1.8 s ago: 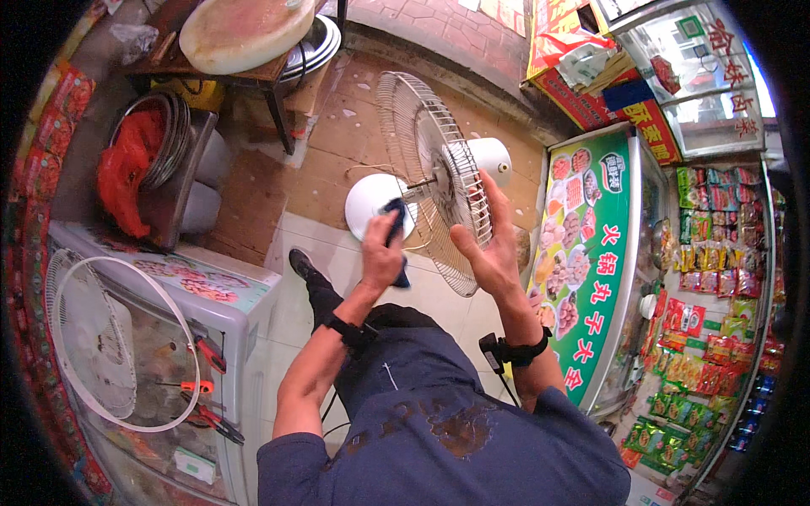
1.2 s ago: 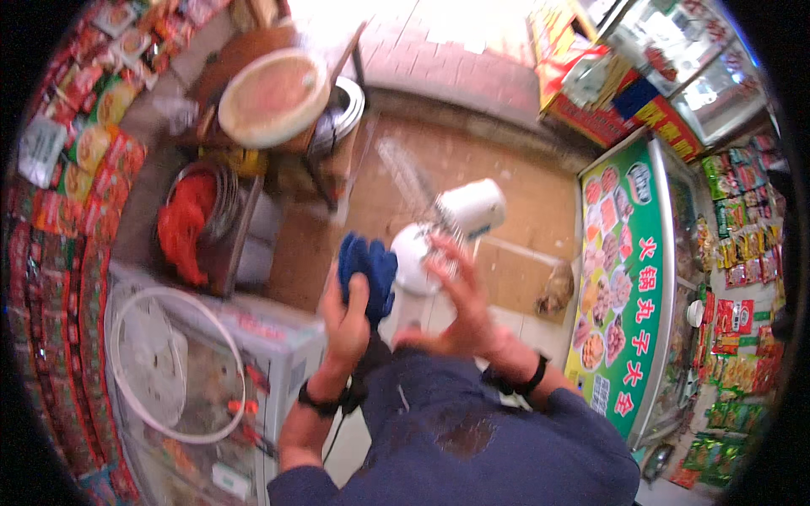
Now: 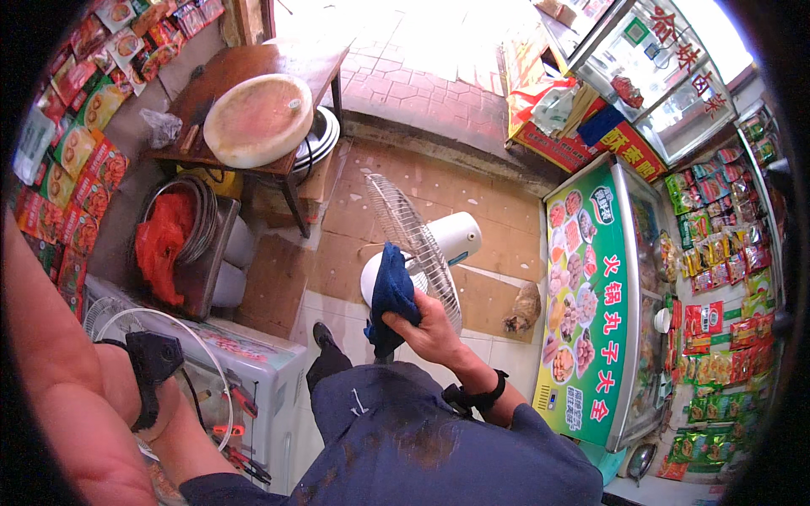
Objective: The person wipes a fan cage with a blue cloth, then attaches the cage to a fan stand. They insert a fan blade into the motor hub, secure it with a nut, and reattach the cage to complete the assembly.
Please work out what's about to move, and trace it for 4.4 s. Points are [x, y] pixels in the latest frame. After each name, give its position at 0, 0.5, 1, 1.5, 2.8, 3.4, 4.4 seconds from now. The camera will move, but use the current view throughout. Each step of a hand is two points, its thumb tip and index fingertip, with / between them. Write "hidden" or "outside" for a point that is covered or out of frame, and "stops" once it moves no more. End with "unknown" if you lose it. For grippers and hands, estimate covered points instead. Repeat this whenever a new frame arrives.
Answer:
blue cloth: [391, 297] [351, 279] [354, 271] [338, 242] [263, 132] [265, 129] [351, 110]
small round white nut cap: [295, 105] [295, 105] [295, 105] [295, 105] [295, 105] [223, 121] [224, 120]
right hand: [385, 316]/[384, 303] [342, 292]/[344, 276] [344, 282]/[345, 265] [378, 270]/[375, 230] [446, 194]/[458, 180] [430, 180]/[438, 163] [421, 165]/[432, 153]

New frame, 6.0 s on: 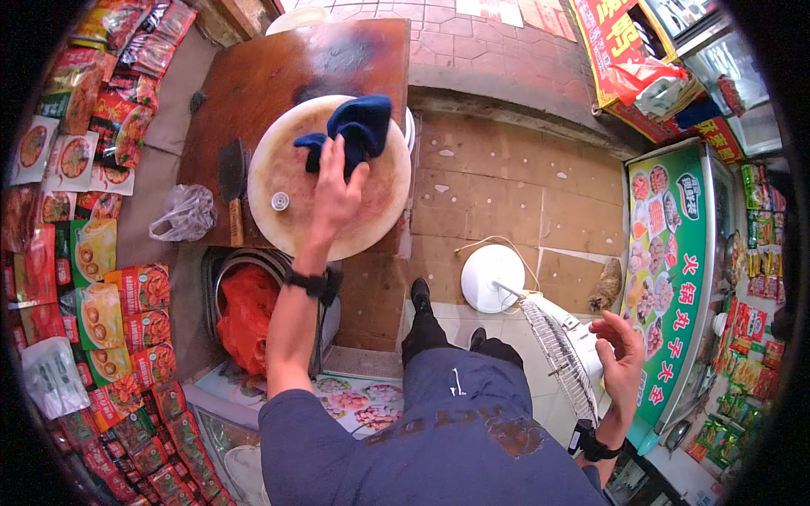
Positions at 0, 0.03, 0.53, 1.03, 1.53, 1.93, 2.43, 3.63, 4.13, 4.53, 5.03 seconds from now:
blue cloth: [351, 132] [346, 131] [336, 140] stops
white pedestal fan with rear wire cage: [564, 354] [564, 354] [564, 354] [564, 354] [564, 354] [564, 354] [578, 350] [578, 351] [548, 335] [549, 341] [541, 341]
left hand: [365, 167]/[352, 142] [374, 181]/[363, 157] [461, 380]/[477, 368] [488, 406]/[493, 389] [485, 414]/[490, 393] [511, 390]/[508, 379] [561, 351]/[548, 334] [569, 347]/[567, 340] [554, 346]/[552, 334] [545, 342]/[544, 330] [540, 340]/[539, 328]
right hand: [601, 342]/[609, 312] [600, 342]/[608, 312] [614, 365]/[622, 337] [615, 407]/[616, 393] [619, 402]/[623, 388] [593, 413]/[610, 381] [575, 427]/[602, 379] [583, 419]/[597, 380] [589, 400]/[602, 366] [581, 351]/[583, 341] [586, 340]/[604, 318]

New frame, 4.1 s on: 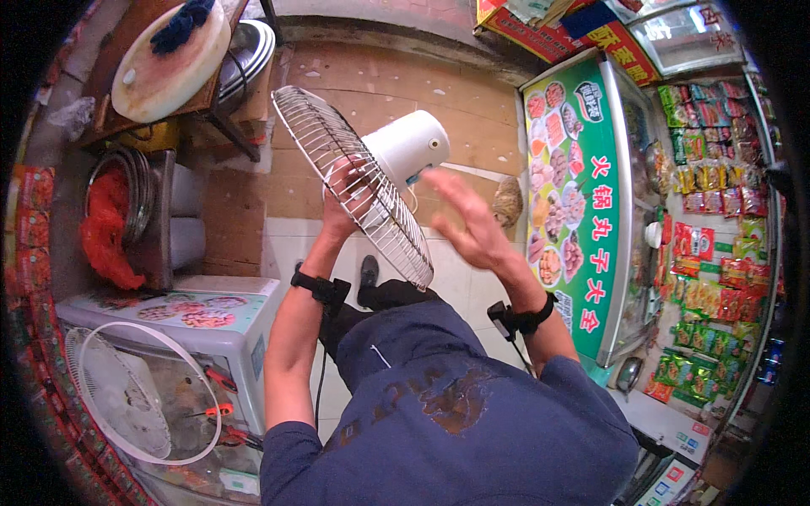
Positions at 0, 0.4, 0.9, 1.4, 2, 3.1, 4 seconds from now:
white pedestal fan with rear wire cage: [367, 171] [366, 173] [360, 178] [362, 177] [362, 180] [371, 181] [343, 190]
left hand: [378, 186]/[367, 163] [367, 184]/[360, 164] [360, 182]/[354, 163] [357, 184]/[351, 164] [358, 182]/[352, 163] [260, 224]/[291, 186] [359, 210]/[373, 205]
right hand: [424, 227]/[427, 164] [405, 170]/[399, 149] [418, 165]/[436, 133] [414, 168]/[439, 140] [411, 183]/[417, 180] [400, 301]/[400, 198] [418, 277]/[443, 154]

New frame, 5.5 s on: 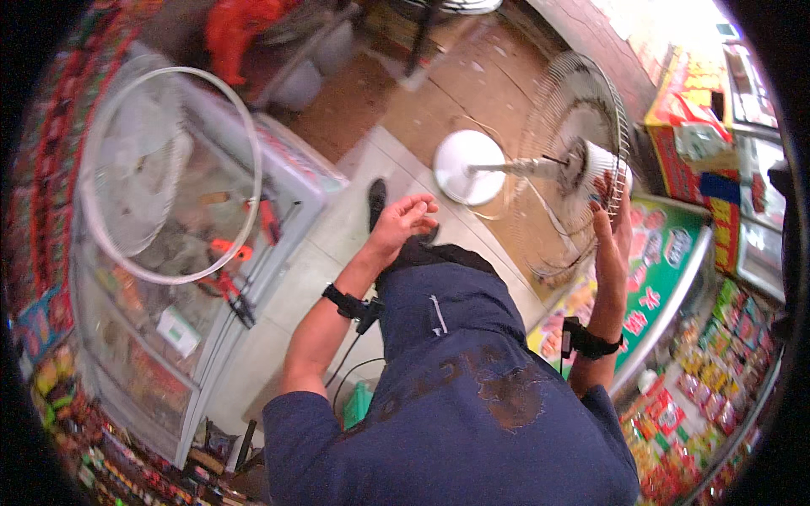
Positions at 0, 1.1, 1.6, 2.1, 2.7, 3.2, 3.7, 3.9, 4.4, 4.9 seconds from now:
white plastic cage ring: [173, 175] [170, 174] [164, 181] [175, 350] [180, 318] stops
translucent five-blade fan rotor: [137, 158] [137, 158] [137, 158] [137, 158] [137, 158] [130, 147] [430, 73] [452, 88] [424, 98] [422, 94]
left hand: [424, 204]/[432, 198] [133, 239]/[121, 250] [161, 282]/[167, 282] [220, 340]/[231, 344] [168, 258]/[167, 258] [136, 165]/[120, 171] [431, 158]/[396, 98] [435, 158]/[418, 116] [388, 119]/[425, 87] [385, 123]/[441, 65]
right hand: [597, 209]/[618, 173] [596, 253]/[625, 238] [546, 227]/[574, 199] [535, 245]/[556, 220] [503, 274]/[515, 246] [480, 248]/[495, 214] [517, 168]/[502, 138] [537, 177]/[519, 153] [527, 176]/[500, 154] [536, 180]/[521, 151]

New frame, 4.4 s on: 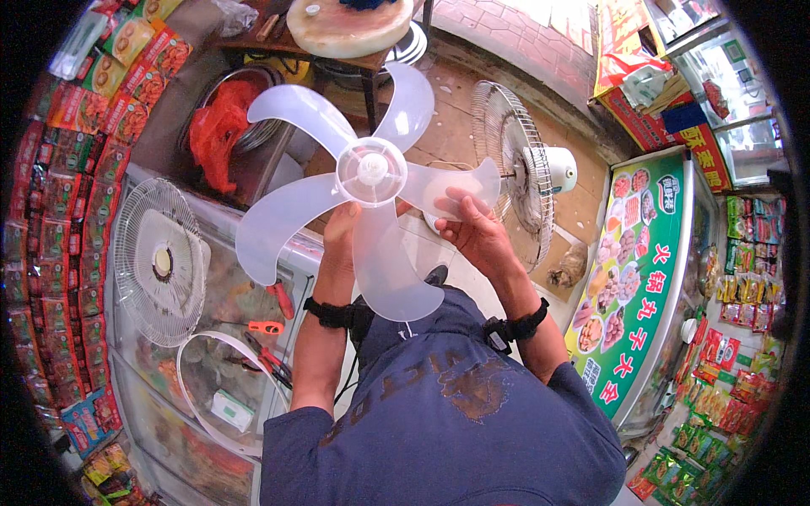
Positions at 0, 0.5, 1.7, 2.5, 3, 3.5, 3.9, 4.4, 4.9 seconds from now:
translucent five-blade fan rotor: [372, 171] [369, 168] [443, 184] [451, 185] [431, 171] [423, 174] [429, 183] [426, 191] [418, 189]
left hand: [348, 197]/[371, 162] [345, 201]/[374, 143] [457, 227]/[426, 148] [448, 226]/[447, 179] [416, 199]/[426, 183] [407, 196]/[426, 191] [411, 202]/[422, 194] [402, 201]/[422, 196] [387, 194]/[414, 188]
right hand: [472, 198]/[447, 189] [479, 198]/[465, 180] [463, 213]/[457, 176] [478, 200]/[467, 180] [458, 182]/[452, 166] [449, 182]/[445, 173] [454, 182]/[447, 177] [448, 191]/[440, 185] [443, 194]/[435, 183]

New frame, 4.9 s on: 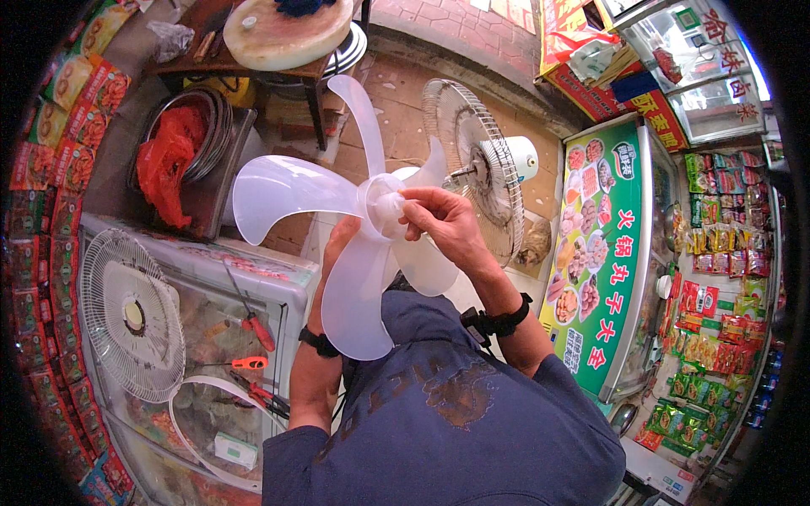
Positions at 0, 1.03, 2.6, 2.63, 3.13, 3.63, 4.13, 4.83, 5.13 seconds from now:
translucent five-blade fan rotor: [382, 206] [400, 203] [437, 182] [437, 182] [431, 185] [436, 185] [442, 183] [445, 182] [431, 187]
left hand: [350, 214]/[377, 203] [401, 201]/[398, 174] [440, 200]/[428, 165] [439, 200]/[427, 166] [434, 202]/[421, 167] [438, 200]/[426, 167] [446, 198]/[432, 169] [449, 199]/[437, 169] [441, 206]/[425, 170]
right hand: [408, 206]/[398, 195] [492, 218]/[516, 190] [506, 242]/[519, 189] [506, 242]/[519, 189] [503, 241]/[518, 188] [504, 243]/[517, 187] [507, 246]/[517, 189] [502, 245]/[514, 187] [495, 240]/[511, 186]

